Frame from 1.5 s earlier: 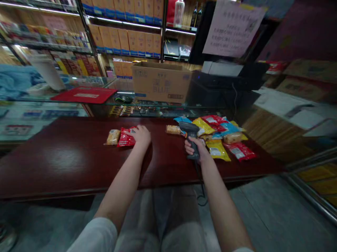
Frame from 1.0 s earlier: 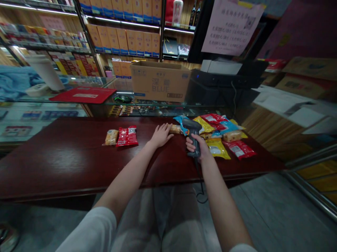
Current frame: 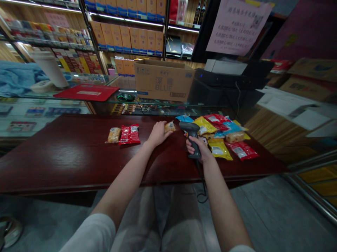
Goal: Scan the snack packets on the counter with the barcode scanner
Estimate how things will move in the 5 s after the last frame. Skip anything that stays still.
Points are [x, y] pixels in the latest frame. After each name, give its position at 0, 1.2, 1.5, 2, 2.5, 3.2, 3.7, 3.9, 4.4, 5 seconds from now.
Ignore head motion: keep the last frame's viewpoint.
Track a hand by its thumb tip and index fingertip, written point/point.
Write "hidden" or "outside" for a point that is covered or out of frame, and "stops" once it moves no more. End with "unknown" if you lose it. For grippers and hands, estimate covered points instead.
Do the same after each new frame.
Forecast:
black barcode scanner: [193, 136] [190, 137] [190, 137] [192, 136] [194, 135] [213, 138] [215, 139] [216, 139] [219, 139] [202, 143]
clear-wrapped pastry: [170, 127] [169, 127] [169, 127] [151, 122] [138, 126] stops
yellow cartoon snack packet: [205, 139] [205, 139] [205, 139] [205, 139] [205, 139] [205, 139] [205, 139] [212, 149] [205, 141] [177, 121]
left hand: [171, 132]/[168, 123] [172, 132]/[167, 129] [171, 132]/[167, 128] [153, 126]/[148, 118] [157, 130]/[146, 125] [189, 132]/[187, 125] [195, 143]/[192, 135] [197, 141]/[193, 132] [187, 134]/[190, 136] [171, 118]/[176, 118]
right hand: [188, 137]/[185, 135] [185, 140]/[184, 138] [186, 140]/[184, 137] [188, 139]/[184, 135] [190, 137]/[187, 135] [211, 140]/[205, 137] [213, 140]/[207, 137] [214, 139]/[210, 137] [220, 141]/[213, 137] [200, 145]/[195, 142]

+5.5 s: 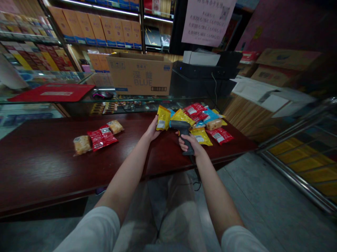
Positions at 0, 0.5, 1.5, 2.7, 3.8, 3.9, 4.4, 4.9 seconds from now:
black barcode scanner: [184, 133] [184, 134] [186, 132] [195, 127] [183, 137] [183, 136] [184, 136] [189, 132]
yellow cartoon snack packet: [163, 118] [164, 118] [135, 123] [118, 134] stops
yellow snack packet: [182, 115] [182, 115] [182, 115] [177, 116] [152, 121] [153, 122] [143, 124] [126, 122]
left hand: [157, 115]/[166, 115] [159, 115]/[167, 116] [135, 125]/[128, 122] [176, 121]/[169, 116] [149, 112]/[153, 114] [151, 113]/[154, 115] [135, 116]/[122, 105] [149, 125]/[142, 123]
right hand: [181, 136]/[177, 133] [181, 137]/[177, 134] [183, 134]/[180, 131] [191, 129]/[189, 128] [180, 140]/[177, 138] [180, 140]/[177, 138] [181, 139]/[178, 136] [186, 133]/[182, 132]

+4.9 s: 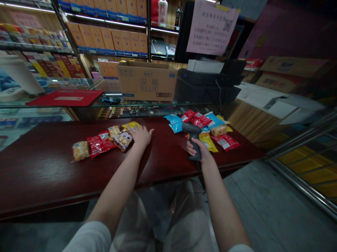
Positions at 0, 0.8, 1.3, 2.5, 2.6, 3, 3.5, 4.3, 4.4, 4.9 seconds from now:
blue snack packet: [177, 127] [177, 127] [164, 131] [159, 129] [158, 129] [160, 130] [160, 129] [154, 123] [147, 120] [131, 122]
left hand: [154, 129]/[147, 127] [178, 141]/[175, 137] [161, 131]/[153, 124] [162, 127]/[161, 125] [162, 127]/[160, 125] [161, 128]/[160, 125] [161, 127]/[158, 125] [154, 124]/[146, 115] [147, 122]/[137, 111] [144, 125]/[138, 119]
right hand: [191, 139]/[187, 138] [199, 134]/[195, 135] [198, 136]/[193, 135] [186, 141]/[183, 141] stops

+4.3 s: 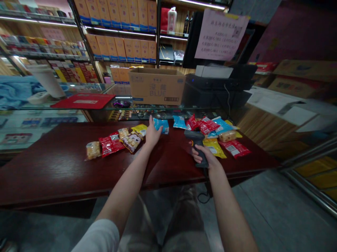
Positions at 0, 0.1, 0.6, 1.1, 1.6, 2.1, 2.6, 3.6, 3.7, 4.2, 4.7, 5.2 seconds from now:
blue snack packet: [161, 126] [155, 123] [140, 124] [135, 122] stops
blue snack packet: [180, 122] [180, 122] [180, 122] [180, 122] [180, 122] [173, 132] [173, 132] [178, 129] [179, 130] [182, 131] [174, 126] [154, 128]
left hand: [161, 127]/[154, 118] [155, 125]/[145, 114] [151, 128]/[146, 122] [161, 131]/[160, 120] [181, 130]/[177, 126] [165, 124]/[157, 121] [173, 133]/[166, 130] [179, 129]/[176, 127] [179, 130]/[177, 127] [180, 131]/[178, 127] [174, 126]/[170, 122] [167, 127]/[166, 120]

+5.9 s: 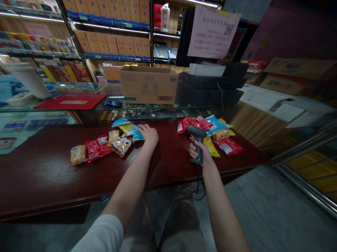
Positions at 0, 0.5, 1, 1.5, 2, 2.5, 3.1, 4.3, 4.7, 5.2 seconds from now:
black barcode scanner: [197, 141] [204, 139] [204, 139] [197, 141] [191, 144] [190, 144] [190, 144] [247, 128] [227, 131] [211, 134]
red snack packet: [183, 125] [183, 125] [175, 120] [167, 119] [157, 132] [160, 135] [161, 135] [138, 129] stops
red snack packet: [201, 123] [201, 123] [201, 123] [201, 123] [201, 123] [201, 123] [201, 123] [201, 123] [181, 129] [171, 131]
clear-wrapped pastry: hidden hidden hidden hidden hidden [198, 130] [198, 130] [198, 130] [198, 130] [182, 132]
blue snack packet: [215, 124] [215, 124] [215, 124] [215, 124] [215, 124] [215, 124] [215, 124] [215, 124] [208, 121] [193, 121]
clear-wrapped pastry: [221, 134] [221, 134] [221, 134] [221, 134] [221, 134] [221, 134] [221, 134] [221, 134] [215, 133] [200, 137]
red snack packet: [229, 146] [229, 146] [229, 146] [229, 146] [229, 146] [229, 146] [229, 146] [229, 146] [220, 146] [203, 150]
yellow snack packet: [211, 147] [211, 147] [211, 147] [211, 147] [211, 147] [211, 147] [211, 147] [211, 147] [206, 144] [186, 147]
yellow snack packet: [225, 125] [225, 125] [225, 125] [225, 125] [225, 125] [225, 125] [225, 125] [225, 125] [218, 123] [213, 125]
left hand: [153, 130]/[154, 128] [183, 141]/[185, 136] [167, 124]/[167, 123] [158, 121]/[158, 120] [151, 119]/[158, 118] [158, 121]/[165, 121] [161, 121]/[166, 123] [187, 148]/[185, 137] [205, 151]/[202, 140] [185, 153]/[184, 144]
right hand: [194, 141]/[192, 139] [200, 139]/[199, 139] [200, 139]/[200, 141] [195, 142]/[192, 140] [190, 147]/[186, 145] [186, 148]/[182, 144] [186, 147]/[185, 146] [245, 125]/[238, 124] [224, 128]/[220, 130] [209, 131]/[205, 131]

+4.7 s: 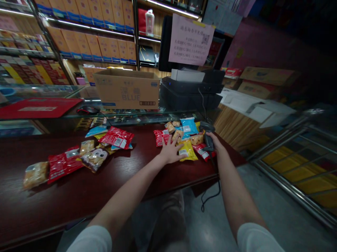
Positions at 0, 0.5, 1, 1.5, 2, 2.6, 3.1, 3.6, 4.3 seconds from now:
black barcode scanner: [208, 135] [194, 140] [174, 140] [166, 141] [166, 143] [165, 144] [166, 143] [174, 140] [172, 140]
red snack packet: [161, 137] [147, 142] [145, 141] [141, 148] [133, 137] [137, 138] [120, 158] [107, 164] [113, 160]
clear-wrapped pastry: [177, 136] [163, 139] [158, 142] [158, 142] [158, 142] [158, 142] [158, 142] [158, 142] hidden
blue snack packet: [189, 127] [175, 127] stops
clear-wrapped pastry: [197, 139] [183, 143] stops
red snack packet: [202, 151] [186, 156] [195, 155] stops
yellow snack packet: [187, 151] [168, 155] [163, 159] stops
yellow snack packet: [200, 127] [195, 131] [190, 134] stops
left hand: [188, 157]/[185, 145] [168, 161]/[167, 151] [150, 147]/[141, 135] [144, 149]/[141, 141] [138, 138]/[131, 124] [141, 139]/[139, 132] [116, 135]/[106, 121] [133, 147]/[134, 141] unknown
right hand: [205, 133]/[202, 134] [191, 137]/[188, 136] [170, 138]/[168, 141] [163, 141]/[162, 144] [163, 143]/[163, 146] [160, 146]/[161, 147] [162, 144]/[162, 146] [170, 140]/[170, 142] [169, 138]/[168, 142]

